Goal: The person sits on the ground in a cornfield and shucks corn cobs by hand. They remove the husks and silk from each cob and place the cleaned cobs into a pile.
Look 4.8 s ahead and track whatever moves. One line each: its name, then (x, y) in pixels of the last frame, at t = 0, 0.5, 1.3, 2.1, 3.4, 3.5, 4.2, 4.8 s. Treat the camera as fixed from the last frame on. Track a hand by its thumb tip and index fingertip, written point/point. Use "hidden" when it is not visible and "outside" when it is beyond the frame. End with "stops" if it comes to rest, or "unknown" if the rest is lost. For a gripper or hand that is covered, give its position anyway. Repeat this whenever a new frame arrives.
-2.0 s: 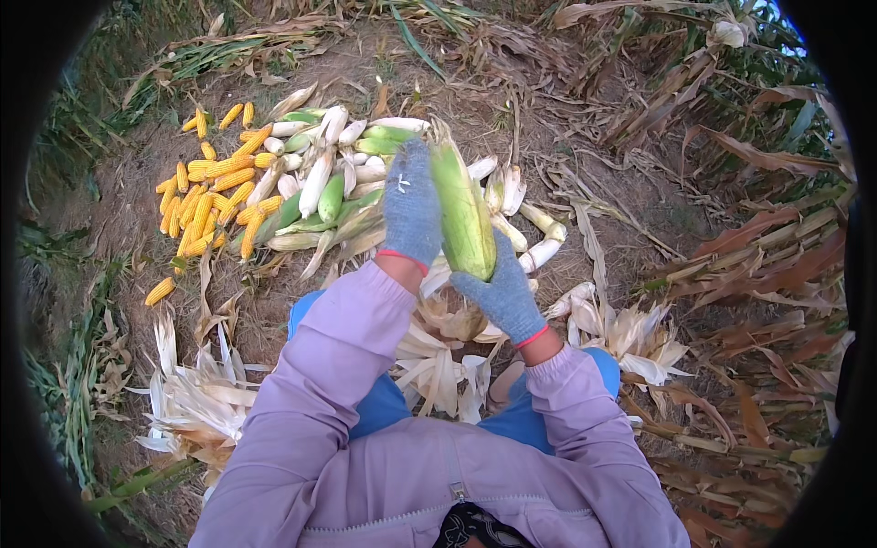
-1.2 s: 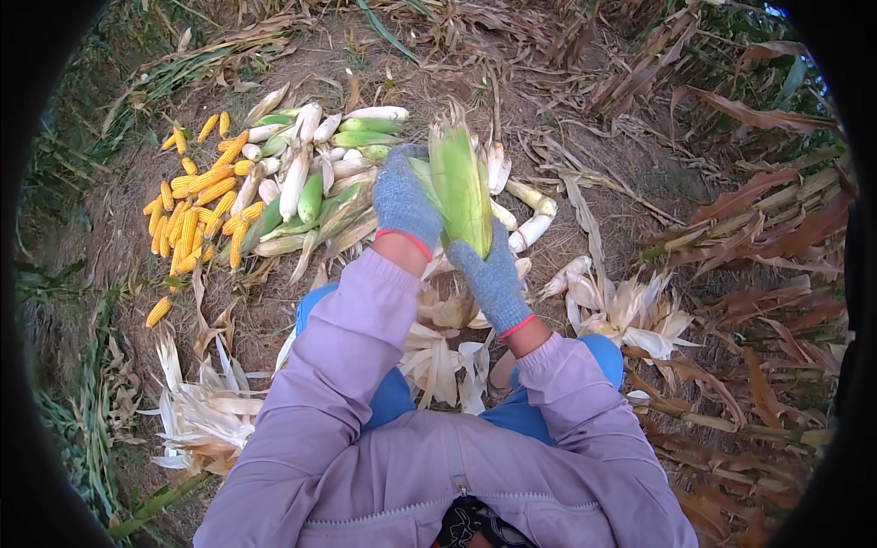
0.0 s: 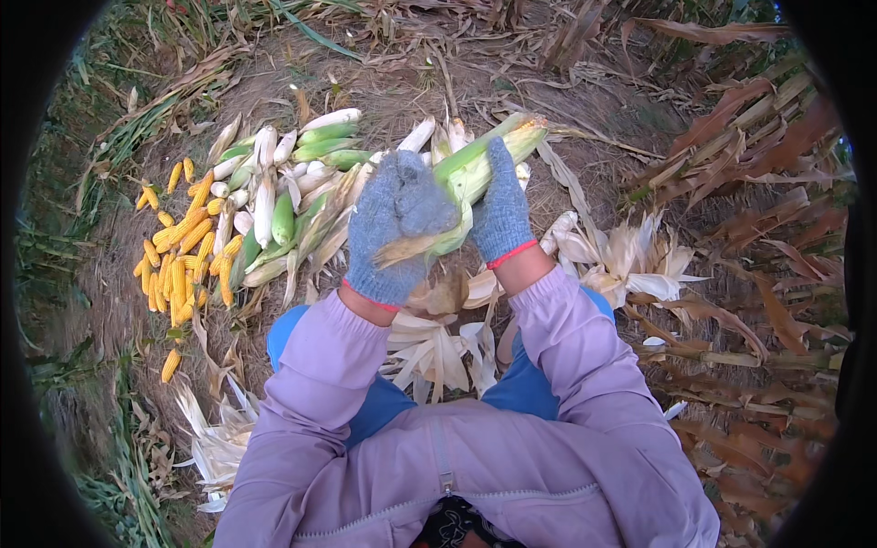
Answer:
large corn cob with yellow kernels: (480, 164) (509, 142) (414, 213) (415, 213) (441, 198) (445, 197) (503, 180) (449, 204)
left hand: (390, 162)/(404, 175) (379, 217)/(379, 204) (387, 184)/(384, 156) (388, 190)/(382, 161) (371, 160)/(385, 163) (370, 158)/(383, 162) (441, 302)/(439, 285) (424, 215)/(425, 214)
right hand: (498, 141)/(480, 136) (502, 139)/(511, 125) (404, 250)/(409, 200) (410, 246)/(416, 201) (460, 179)/(440, 180) (465, 174)/(444, 177) (537, 136)/(515, 137) (425, 225)/(444, 171)

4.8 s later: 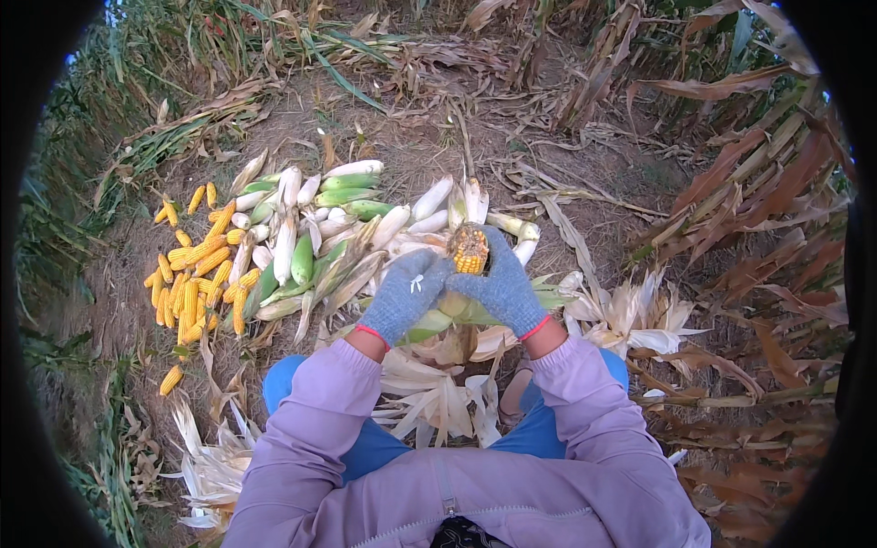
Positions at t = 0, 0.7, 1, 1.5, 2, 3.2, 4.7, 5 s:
large corn cob with yellow kernels: (469, 263) (498, 239) (475, 257) (492, 242) (517, 237) (466, 268) (448, 286) (442, 291)
left hand: (446, 271)/(446, 270) (438, 255)/(432, 259) (468, 295)/(444, 250) (472, 286)/(464, 274) (487, 328)/(473, 317) (439, 258)/(440, 232) (421, 249)/(430, 235) (411, 246)/(426, 236)
right hand: (448, 281)/(466, 233) (503, 232)/(512, 209) (462, 269)/(481, 228) (481, 243)/(485, 227) (525, 212)/(511, 212) (477, 255)/(466, 243) (455, 294)/(450, 267) (450, 292)/(446, 265)

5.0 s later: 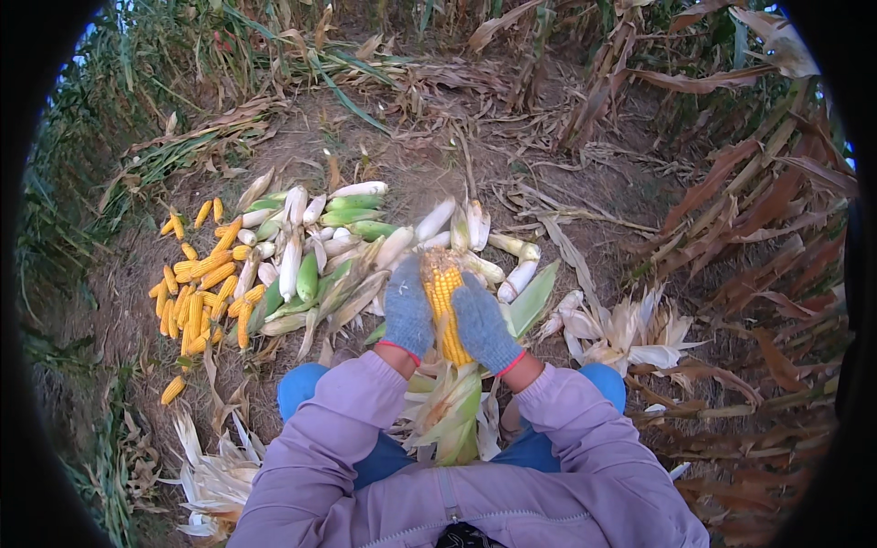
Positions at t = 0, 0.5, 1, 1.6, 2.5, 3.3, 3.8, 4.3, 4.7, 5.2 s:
large corn cob with yellow kernels: (447, 307) (452, 305) (451, 284) (479, 264) (444, 277) (448, 282) (490, 261) (511, 262) (466, 255) (412, 266)
left hand: (417, 263)/(432, 254) (418, 251)/(449, 250) (399, 245)/(429, 246) (391, 237)/(407, 259) (435, 267)/(428, 236) (408, 251)/(420, 249) (451, 276)/(459, 269) (456, 360)/(473, 344) (455, 277)/(447, 244) (403, 244)/(406, 227)
right hand: (454, 308)/(451, 283) (461, 308)/(456, 284) (432, 299)/(461, 263) (477, 269)/(467, 261) (443, 300)/(444, 263) (443, 295)/(457, 264) (500, 256)/(485, 254) (542, 230)/(521, 230) (457, 276)/(481, 237) (433, 310)/(452, 260)

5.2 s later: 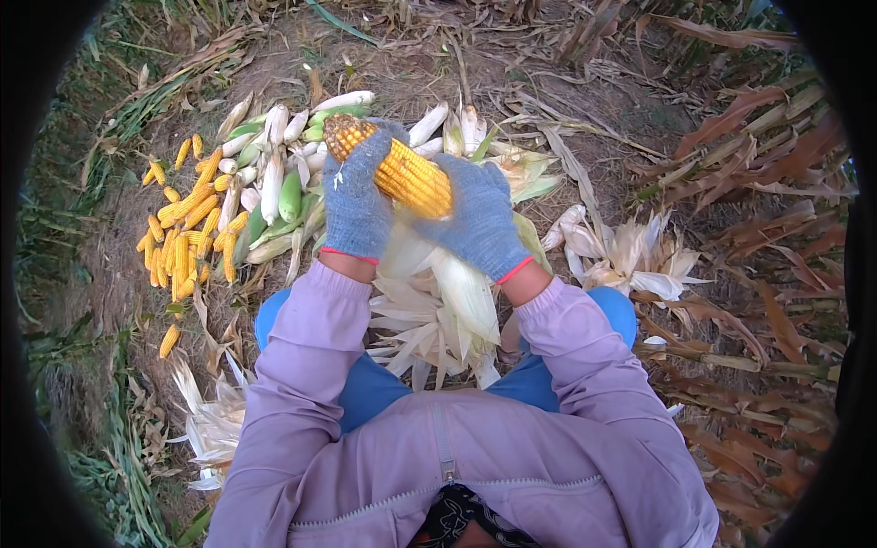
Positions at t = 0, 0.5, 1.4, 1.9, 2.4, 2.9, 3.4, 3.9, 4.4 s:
large corn cob with yellow kernels: (391, 167) (371, 170) (457, 249) (359, 190) (362, 173) (283, 162) (365, 175) (400, 189) (406, 191)
bunch of green outer husks: (466, 267) (450, 269) (403, 287) (424, 262) (455, 253) (610, 190) (597, 217) stops
bunch of pale inner husks: hidden hidden hidden hidden hidden (410, 165) (471, 210) (444, 251) (518, 174)
left hand: (378, 141)/(381, 123) (335, 139)/(348, 121) (465, 237)/(450, 192) (293, 130)/(317, 131) (289, 127)/(316, 126) (206, 153)/(238, 135) (281, 140)/(317, 135) (360, 150)/(426, 142) (371, 147)/(418, 142)
right hand: (418, 219)/(439, 160) (413, 227)/(427, 175) (407, 257)/(402, 235) (412, 247)/(411, 208) (460, 234)/(460, 185) (616, 172)/(641, 140) (419, 198)/(413, 152) (431, 236)/(411, 206) (464, 191)/(447, 191)

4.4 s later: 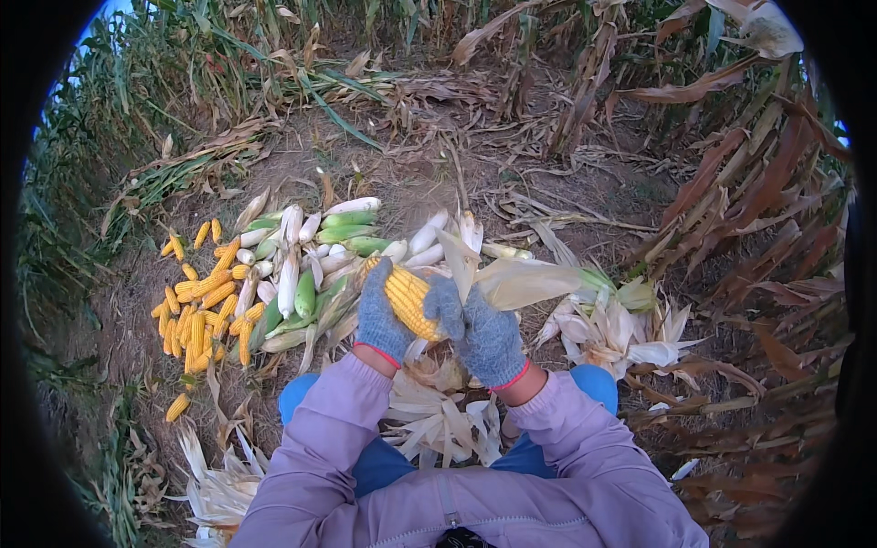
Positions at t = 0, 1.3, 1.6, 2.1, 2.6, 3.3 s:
large corn cob with yellow kernels: (408, 299) (338, 262) (374, 278) (413, 282) (396, 298) (394, 295)
bunch of pale inner husks: (496, 281) (537, 286) (662, 238) hidden hidden hidden
left hand: (379, 261)/(417, 256) (318, 235)/(323, 235) (359, 245)/(362, 241) (355, 238)/(397, 229) (386, 254)/(385, 250) (384, 254)/(391, 247)
right hand: (454, 298)/(441, 299) (519, 294)/(527, 275) (635, 231)/(613, 226) (426, 326)/(424, 298) (410, 348)/(429, 299) (408, 350)/(412, 320)

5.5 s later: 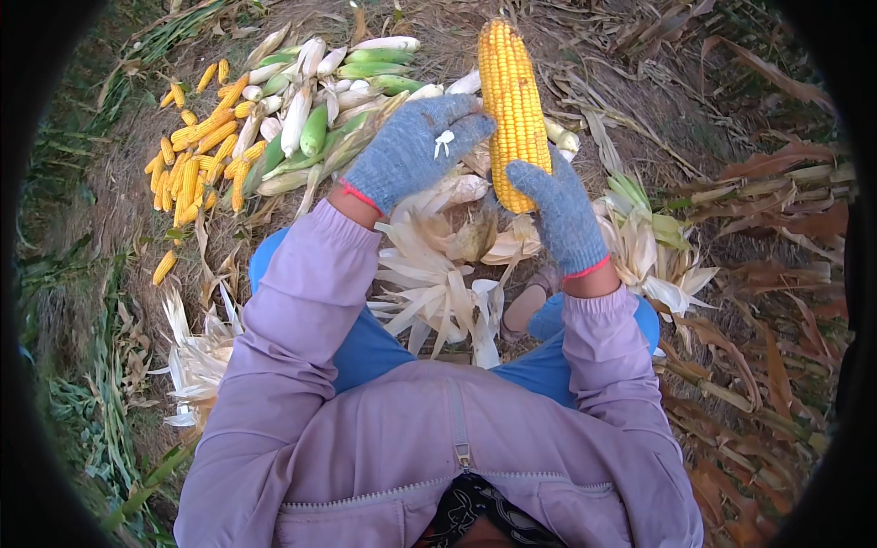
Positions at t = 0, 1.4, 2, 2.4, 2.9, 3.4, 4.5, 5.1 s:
large corn cob with yellow kernels: (513, 116) (544, 127) hidden hidden hidden hidden hidden hidden
tuft of brown corn silk: hidden hidden (457, 135) (530, 132) hidden hidden hidden hidden
corn ear in dry pale husk: hidden hidden hidden (475, 136) (475, 136) (475, 136) (462, 120) (451, 79)
left hand: (476, 152)/(491, 120) (468, 220)/(463, 211) (436, 102)/(483, 129) (413, 113)/(384, 82) (397, 93)/(385, 86) (386, 71)/(381, 67) (409, 63)/(405, 51) (478, 118)/(444, 61)
right hand: (512, 165)/(508, 141) (546, 129)/(530, 127) (463, 160)/(475, 126) (538, 145)/(540, 135) (499, 202)/(507, 195) (452, 243)/(454, 240) (476, 107)/(475, 112) (510, 37)/(499, 22)

